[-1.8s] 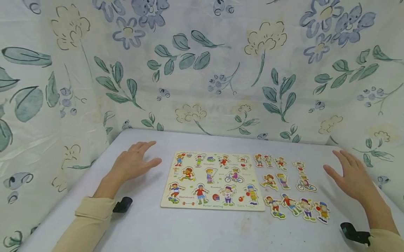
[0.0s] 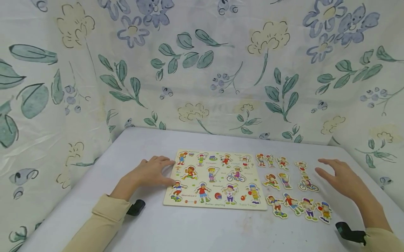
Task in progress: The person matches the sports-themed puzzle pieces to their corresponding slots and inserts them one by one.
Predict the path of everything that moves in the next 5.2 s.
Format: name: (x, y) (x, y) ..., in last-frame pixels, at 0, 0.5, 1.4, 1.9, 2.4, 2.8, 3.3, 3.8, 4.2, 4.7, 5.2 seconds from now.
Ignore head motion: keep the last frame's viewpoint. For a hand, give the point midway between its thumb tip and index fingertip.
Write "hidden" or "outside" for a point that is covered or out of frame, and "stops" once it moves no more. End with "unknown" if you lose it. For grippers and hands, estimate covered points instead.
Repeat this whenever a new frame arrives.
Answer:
right hand: (303, 165) (292, 167) (280, 165) (274, 162) (266, 158) (261, 156) (256, 152) (253, 153) (250, 159) stops

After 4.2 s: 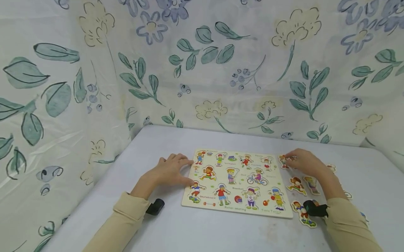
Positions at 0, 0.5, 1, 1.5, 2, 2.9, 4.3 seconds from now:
basketball player puzzle piece: (284, 162) (284, 161) (284, 161) (284, 161) (281, 158) (269, 156) (233, 158)
right hand: (272, 160) (271, 162) (272, 162) (272, 161) (267, 158) (257, 156) (221, 158)

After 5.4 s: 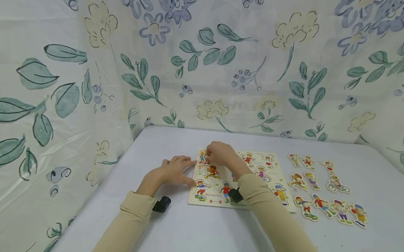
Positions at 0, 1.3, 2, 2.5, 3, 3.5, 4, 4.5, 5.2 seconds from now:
right hand: (197, 157) (193, 156) (194, 157) (203, 155) (213, 153) (220, 153) (235, 150) (256, 143) (278, 147)

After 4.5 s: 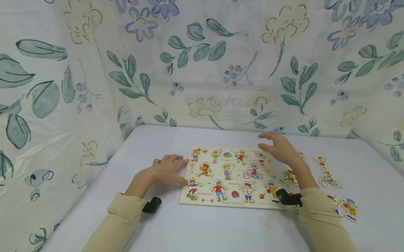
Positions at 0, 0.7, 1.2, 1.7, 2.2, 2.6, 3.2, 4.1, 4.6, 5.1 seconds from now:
green-shirted player puzzle piece: (287, 156) (287, 156) (287, 156) (288, 156) (288, 156) (287, 156) (286, 151) (274, 145) (261, 147) (244, 140)
right hand: (249, 140) (271, 144) (275, 157) (276, 156) (276, 155) (276, 154) (273, 150) (262, 142) (249, 145) (234, 139)

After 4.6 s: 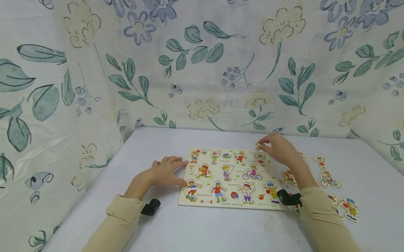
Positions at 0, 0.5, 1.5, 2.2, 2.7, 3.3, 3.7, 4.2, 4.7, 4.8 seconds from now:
green-shirted player puzzle piece: (259, 147) (243, 141) (218, 150) (216, 156) stops
right hand: (248, 145) (233, 140) (208, 147) (207, 157) (205, 158) (204, 157) (204, 157) (205, 157) (207, 153) (210, 152)

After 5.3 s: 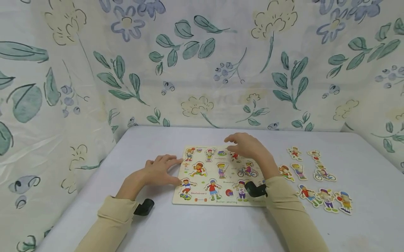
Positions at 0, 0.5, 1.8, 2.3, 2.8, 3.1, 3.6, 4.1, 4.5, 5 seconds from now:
soccer player puzzle piece: (294, 153) (294, 153) (294, 153) (294, 153) (294, 154) (293, 154) (294, 147) (283, 139) (269, 138) (254, 142)
right hand: (216, 145) (234, 138) (275, 147) (284, 150) (283, 152) (284, 152) (282, 146) (273, 138) (258, 137) (244, 142)

